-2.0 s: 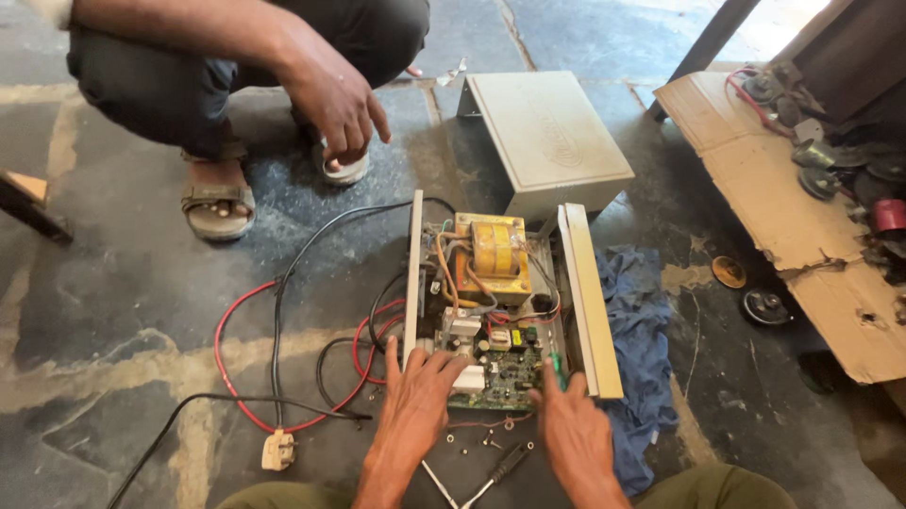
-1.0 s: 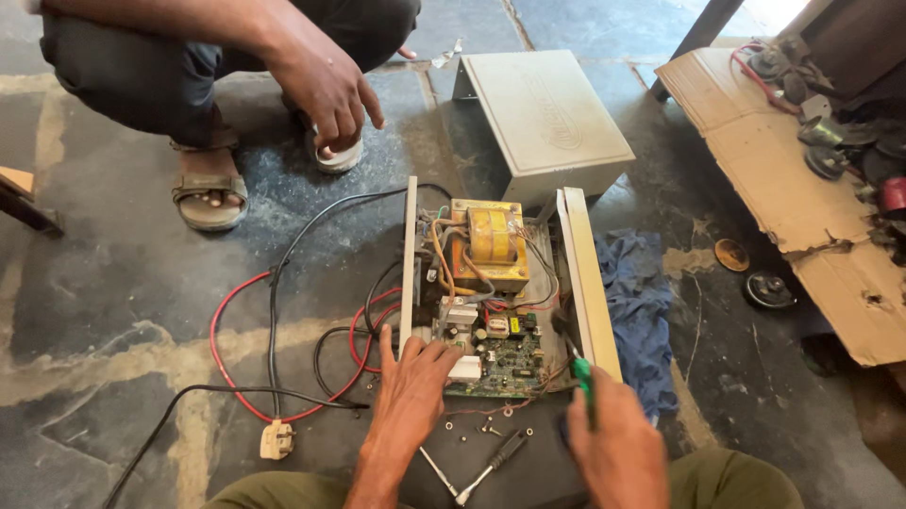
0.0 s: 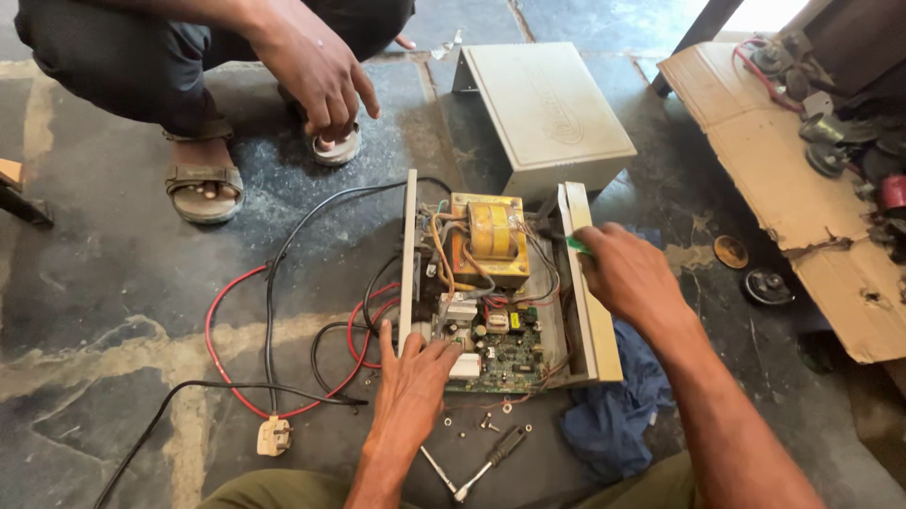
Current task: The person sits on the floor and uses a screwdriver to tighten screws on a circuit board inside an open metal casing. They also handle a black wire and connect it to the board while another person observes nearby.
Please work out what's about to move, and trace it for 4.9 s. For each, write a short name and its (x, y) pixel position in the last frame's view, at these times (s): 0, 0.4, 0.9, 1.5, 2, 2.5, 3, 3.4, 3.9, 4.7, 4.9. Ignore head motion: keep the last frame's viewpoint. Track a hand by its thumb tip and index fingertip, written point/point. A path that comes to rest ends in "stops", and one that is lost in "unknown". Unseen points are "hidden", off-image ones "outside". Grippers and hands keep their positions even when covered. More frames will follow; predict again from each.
green-handled screwdriver with a dark rag on its tip: (572, 243) (553, 252) (554, 247) (570, 203) (586, 177) (548, 239) hidden hidden hidden hidden hidden
right hand: (583, 259)/(580, 241) (569, 283)/(554, 255) (577, 278)/(555, 257) (592, 213)/(575, 200) (602, 178)/(591, 164) (568, 268)/(552, 247) (575, 255)/(558, 228) (562, 252)/(557, 246) (573, 242)/(564, 237) (567, 229)/(559, 225) (570, 230)/(550, 217)

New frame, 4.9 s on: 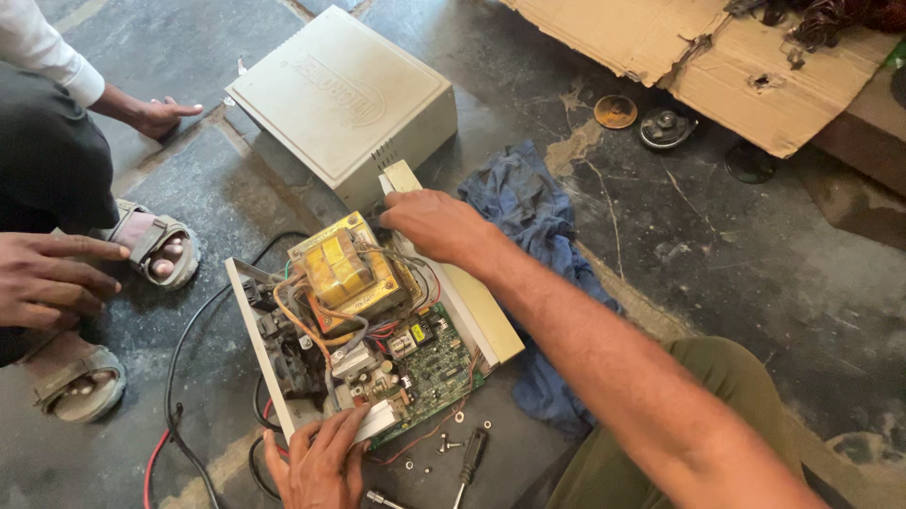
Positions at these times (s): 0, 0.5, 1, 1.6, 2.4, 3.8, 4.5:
green-handled screwdriver with a dark rag on its tip: hidden hidden hidden hidden (411, 247) (414, 321) (410, 308)
right hand: (413, 229)/(388, 227) (414, 221)/(386, 218) (386, 220)/(380, 216) (412, 239)/(398, 235) (429, 252)/(411, 249) (427, 362)/(411, 316) (410, 349)/(412, 320)

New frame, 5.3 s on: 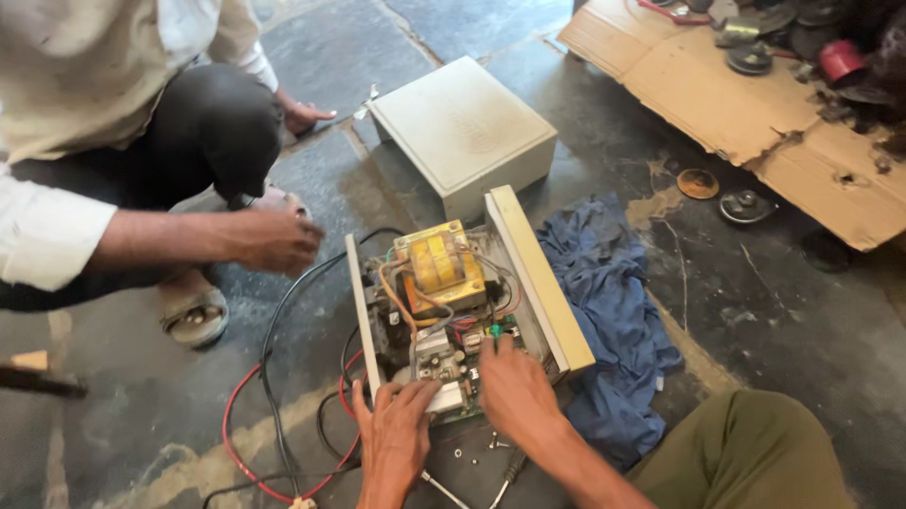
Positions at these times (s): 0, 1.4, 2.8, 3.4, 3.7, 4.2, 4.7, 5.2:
green-handled screwdriver with a dark rag on its tip: (494, 327) (560, 444) (610, 373) (419, 370) (422, 380) (419, 390) (420, 376) (411, 351)
left hand: (428, 416)/(438, 377) (397, 408)/(365, 378) (376, 381)/(369, 371) (376, 381)/(367, 369) (376, 381)/(369, 368) (386, 387)/(362, 368) (377, 382)/(369, 368) (379, 383)/(370, 370)
right hand: (500, 373)/(497, 334) (569, 466)/(562, 426) (599, 386)/(602, 361) (441, 425)/(416, 375) (443, 430)/(425, 381) (447, 442)/(422, 387) (439, 430)/(413, 376) (432, 407)/(416, 358)

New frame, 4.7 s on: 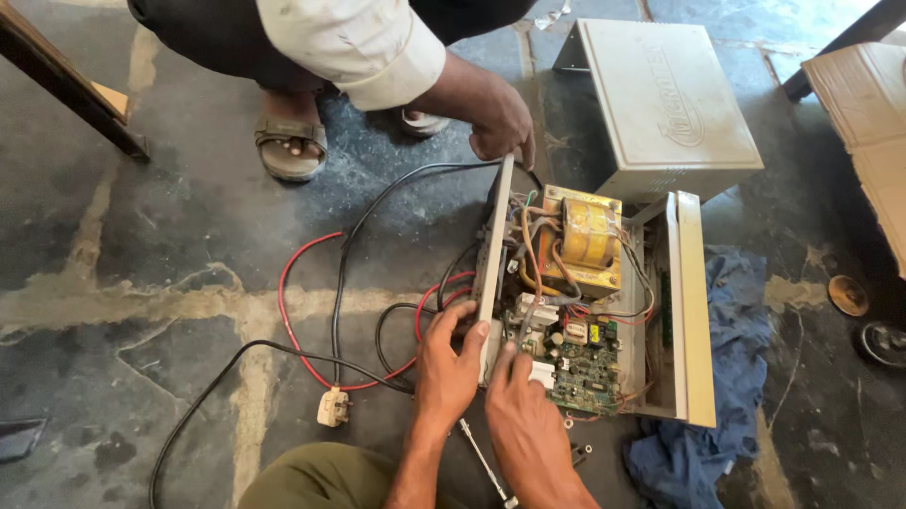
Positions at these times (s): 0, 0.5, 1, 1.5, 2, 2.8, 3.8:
green-handled screwdriver with a dark rag on its tip: (520, 339) (524, 310) (508, 333) (507, 359) (485, 372) (513, 423) (709, 363)
open metal inverter casing with transformer and circuit board: (590, 294) (590, 294) (590, 294) (590, 294) (590, 294) (590, 294) (570, 294)
left hand: (482, 325)/(473, 305) (481, 327)/(471, 306) (479, 324)/(470, 302) (476, 329)/(468, 307) (478, 319)/(469, 297) (475, 325)/(465, 302) (461, 338)/(452, 309)
right hand: (515, 401)/(514, 337) (519, 376)/(526, 321) (517, 398)/(514, 332) (502, 421)/(507, 373) (492, 427)/(494, 368) outside/(537, 441) (685, 388)/(668, 369)

